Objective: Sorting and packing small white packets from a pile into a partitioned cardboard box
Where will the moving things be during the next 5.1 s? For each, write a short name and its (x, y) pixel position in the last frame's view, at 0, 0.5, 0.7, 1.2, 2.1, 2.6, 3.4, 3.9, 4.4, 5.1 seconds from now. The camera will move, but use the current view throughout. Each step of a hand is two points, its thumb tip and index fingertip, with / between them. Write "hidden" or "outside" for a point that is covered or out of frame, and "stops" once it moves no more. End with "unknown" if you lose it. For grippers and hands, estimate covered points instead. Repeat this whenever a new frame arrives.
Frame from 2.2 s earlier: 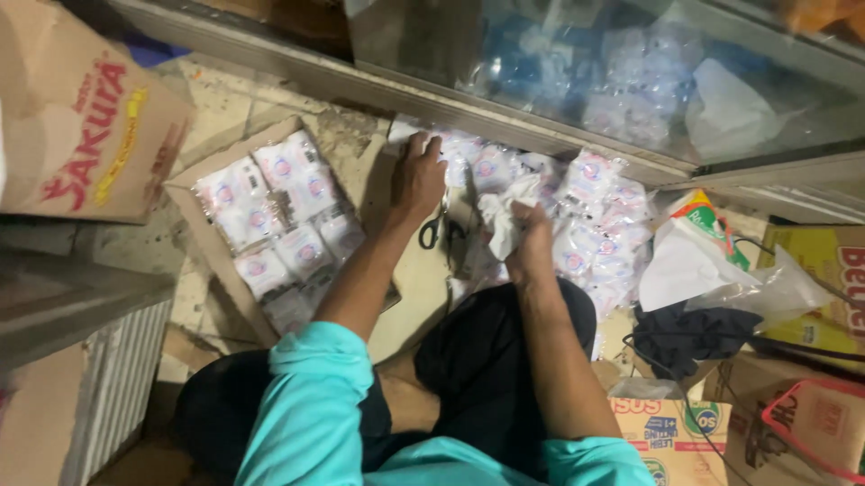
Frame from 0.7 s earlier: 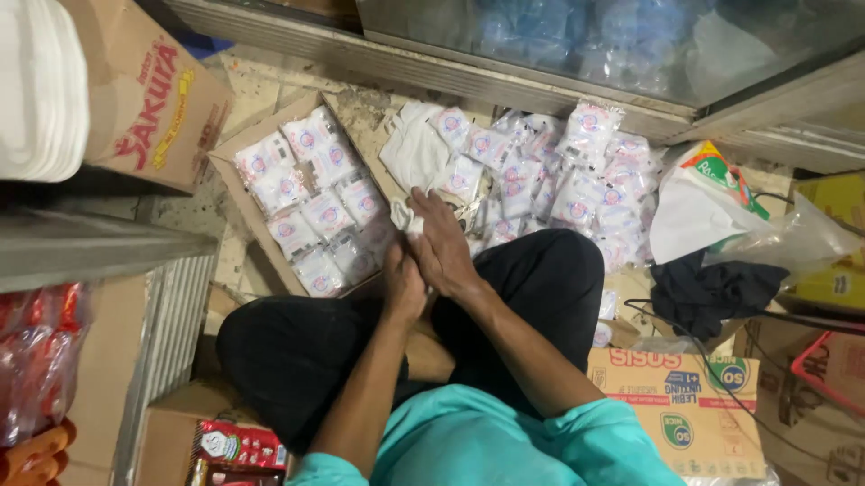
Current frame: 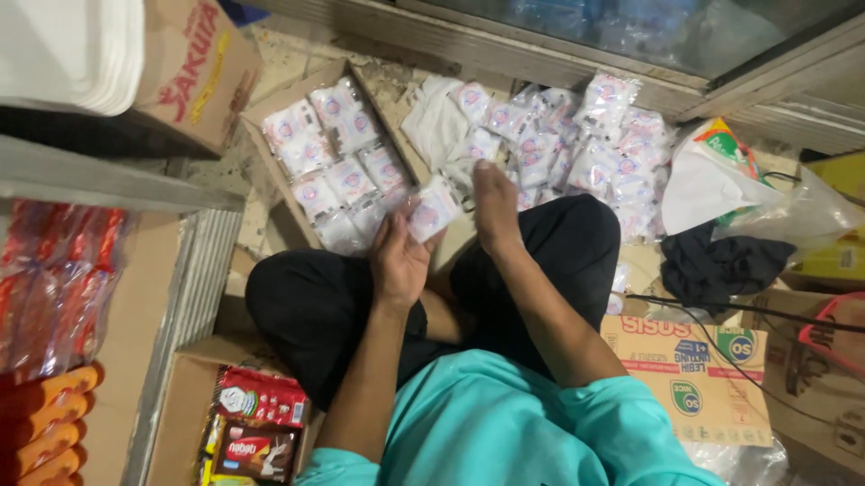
crumpled white tissue: (462, 173) (459, 173) (440, 195) (376, 229) (423, 208) (439, 193) (475, 169) (460, 163) (460, 162) (543, 132)
small white packet: (431, 212) (430, 220) (429, 226) (417, 231) (393, 240) (393, 213) (309, 144) (312, 136) (305, 138) (307, 142)
left hand: (397, 215)/(412, 203) (392, 225)/(410, 219) (406, 216)/(409, 206) (354, 211)/(382, 195) (376, 236)/(389, 193) (397, 218)/(386, 221) (304, 147)/(287, 136) (318, 155)/(314, 139) (319, 148)/(308, 135) (444, 117)/(446, 112)
right hand: (483, 167)/(468, 171) (449, 182)/(439, 189) (460, 180)/(432, 189) (379, 251)/(370, 212) (405, 230)/(411, 212) (417, 208)/(430, 204) (456, 176)/(465, 172) (447, 177)/(456, 174) (448, 177)/(454, 174) (553, 105)/(539, 108)

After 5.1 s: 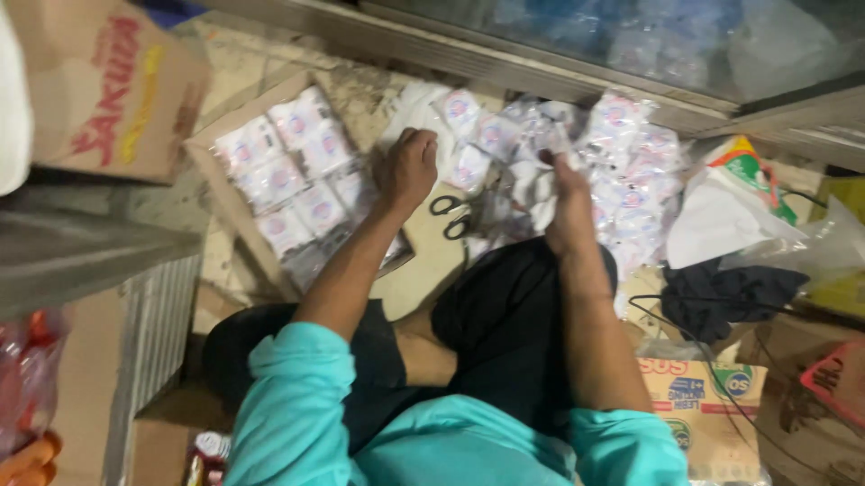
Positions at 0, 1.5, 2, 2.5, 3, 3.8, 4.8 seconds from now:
crumpled white tissue: (543, 182) (515, 184) (553, 189) (551, 186) (532, 192) (378, 261) hidden
white tissue sheet: (416, 113) (463, 194) (472, 202) (427, 114) (413, 117) stops
small white packet: (459, 109) (469, 171) (514, 156) (505, 158) (449, 226) hidden hidden
left hand: (432, 148)/(434, 142) (452, 173)/(445, 161) (460, 225)/(450, 184) (400, 133)/(394, 104) (439, 225)/(446, 231) (380, 283)/(400, 274) (337, 296)/(370, 267)
right hand: (556, 155)/(539, 151) (491, 189)/(495, 184) (538, 174)/(546, 164) (533, 172)/(536, 166) (505, 209)/(511, 194) (394, 269)/(388, 241) (359, 305)/(360, 275)

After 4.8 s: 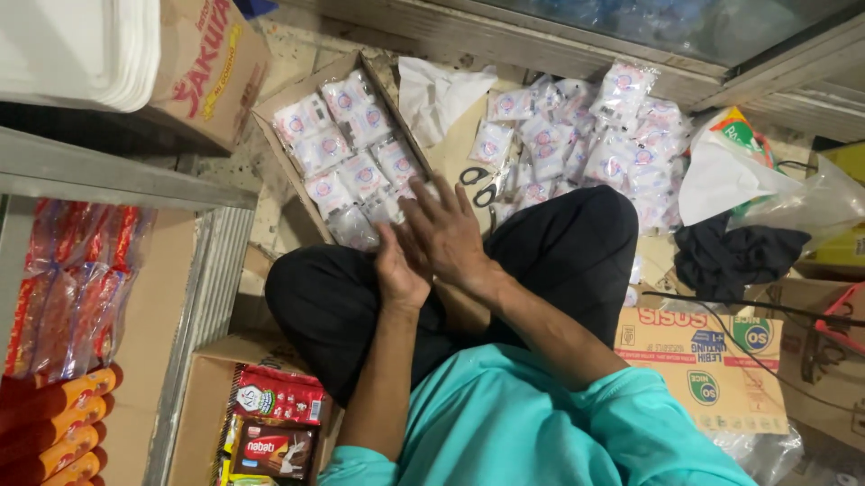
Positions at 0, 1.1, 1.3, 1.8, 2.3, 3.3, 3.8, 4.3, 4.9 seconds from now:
crumpled white tissue: hidden (420, 193) (439, 180) (465, 191) (451, 195) (472, 217) (466, 165) (509, 128) (522, 124)
small white packet: hidden (416, 228) (434, 234) (448, 230) (437, 228) (459, 255) (426, 191) (357, 122) (370, 125)
left hand: (376, 228)/(405, 206) (420, 222)/(424, 221) (429, 225)/(431, 205) (435, 246)/(440, 201) (432, 227)/(419, 217) (455, 246)/(445, 233) (417, 187)/(403, 178) (352, 121)/(324, 119) (388, 134)/(388, 122)
right hand: (399, 224)/(400, 199) (431, 211)/(425, 188) (447, 189)/(439, 197) (467, 213)/(465, 195) (439, 225)/(445, 200) (464, 245)/(473, 230) (453, 187)/(460, 176) (492, 149)/(500, 141) (505, 132)/(513, 128)

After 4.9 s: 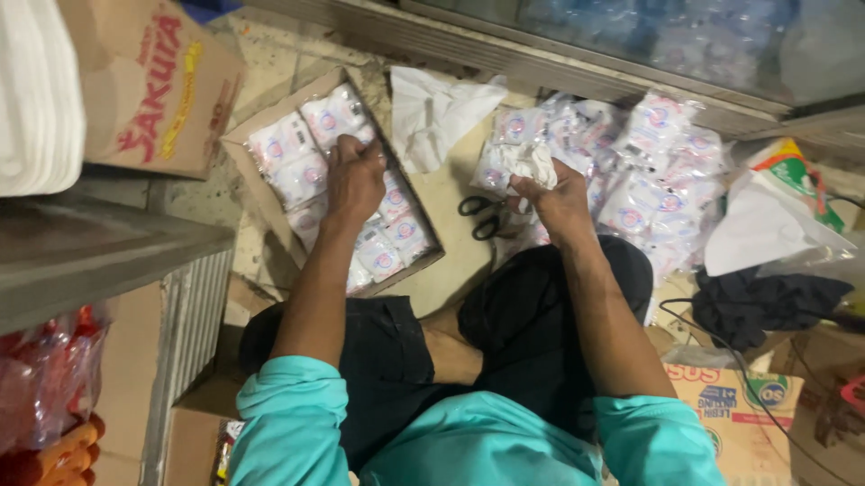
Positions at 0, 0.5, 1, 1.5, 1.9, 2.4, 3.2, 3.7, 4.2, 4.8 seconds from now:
crumpled white tissue: (532, 169) (624, 170) (597, 152) (584, 159) (438, 237) (430, 242) (419, 264) (468, 241) (416, 272) (445, 303)
small white packet: (495, 169) (495, 169) (507, 173) (485, 196) hidden hidden (396, 266) (451, 312) (437, 297) (419, 279)
left hand: (383, 162)/(383, 148) (474, 165)/(475, 151) (507, 186)/(487, 176) (490, 206)/(483, 190) (427, 225)/(433, 221) (420, 250)/(437, 232) (354, 265)/(410, 233) (449, 304)/(447, 301) (421, 292)/(410, 262) (397, 287)/(386, 250)
right hand: (513, 177)/(523, 171) (664, 146)/(631, 139) (594, 163)/(608, 154) (584, 177)/(582, 155) (434, 272)/(442, 234) (439, 264)/(441, 224) (409, 311)/(402, 270) (468, 228)/(463, 222) (419, 294)/(405, 252) (418, 302)/(422, 294)

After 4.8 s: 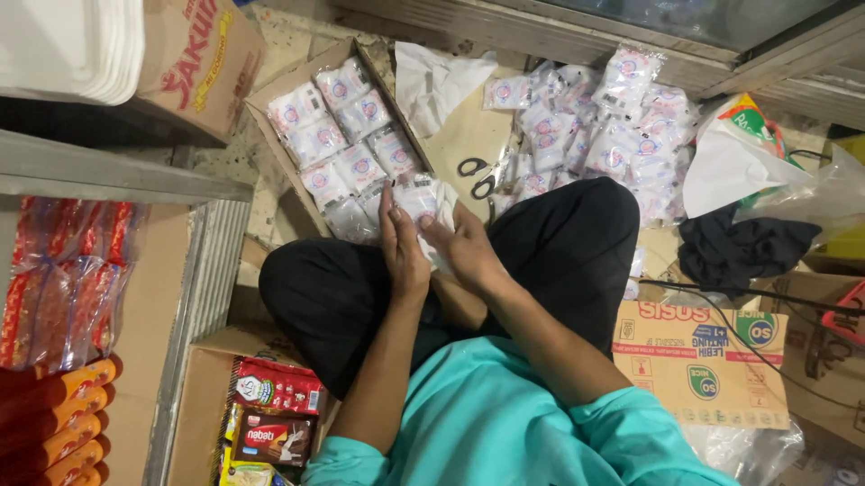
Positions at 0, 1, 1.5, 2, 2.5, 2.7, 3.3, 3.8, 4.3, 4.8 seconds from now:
crumpled white tissue: (442, 223) (450, 154) (475, 117) (508, 121) (573, 90) (585, 95) (564, 105) (505, 123) (446, 151) (423, 168)
small white packet: (418, 204) (416, 174) (340, 103) (343, 75) (338, 68) stops
small white packet: (507, 93) (507, 93) (507, 93) (507, 93) (507, 93) (507, 93) (499, 100) (462, 149) hidden hidden
left hand: (398, 209)/(387, 181) (404, 163)/(389, 159) (325, 105)/(317, 104) (343, 88)/(311, 72) (397, 68)/(396, 59) (488, 101)/(498, 89) (493, 98)/(494, 83) (469, 140)/(469, 145) (439, 174)/(456, 173) (399, 161)/(442, 156)
right hand: (417, 221)/(421, 218) (430, 181)/(444, 170) (470, 138)/(474, 130) (495, 138)/(502, 133) (583, 74)/(570, 78) (586, 85)/(591, 79) (575, 105)/(582, 90) (506, 143)/(518, 97) (446, 179)/(449, 139) (422, 207)/(420, 172)

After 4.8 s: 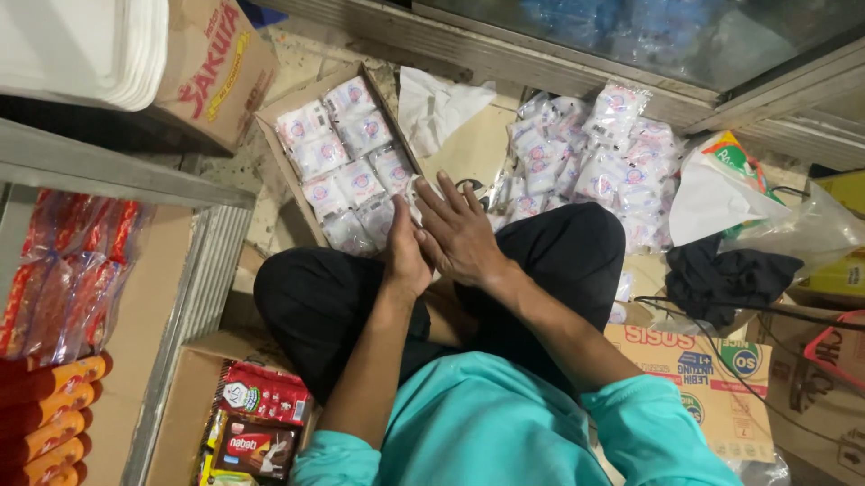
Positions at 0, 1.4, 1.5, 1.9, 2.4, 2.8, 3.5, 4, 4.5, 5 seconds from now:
crumpled white tissue: (416, 196) (448, 215) (465, 201) (472, 196) (412, 170) (362, 137) (399, 116) (547, 126) (617, 144) (624, 160)
small white packet: hidden (431, 223) (457, 231) (432, 207) (376, 185) (323, 150) (312, 136) (317, 143) (322, 151) (322, 151)
left hand: (392, 190)/(435, 185) (426, 216)/(407, 204) (444, 220)/(428, 214) (444, 214)/(426, 212) (377, 187)/(368, 173) (315, 148)/(304, 135) (332, 146)/(310, 113) (351, 139)/(331, 111) (516, 182)/(514, 169) (554, 181)/(529, 159)
right hand: (414, 234)/(413, 199) (430, 227)/(438, 207) (452, 211)/(460, 195) (448, 215)/(455, 190) (396, 186)/(404, 171) (337, 151)/(346, 141) (392, 131)/(392, 122) (542, 127)/(545, 122) (655, 125)/(620, 115) (662, 143)/(625, 141)

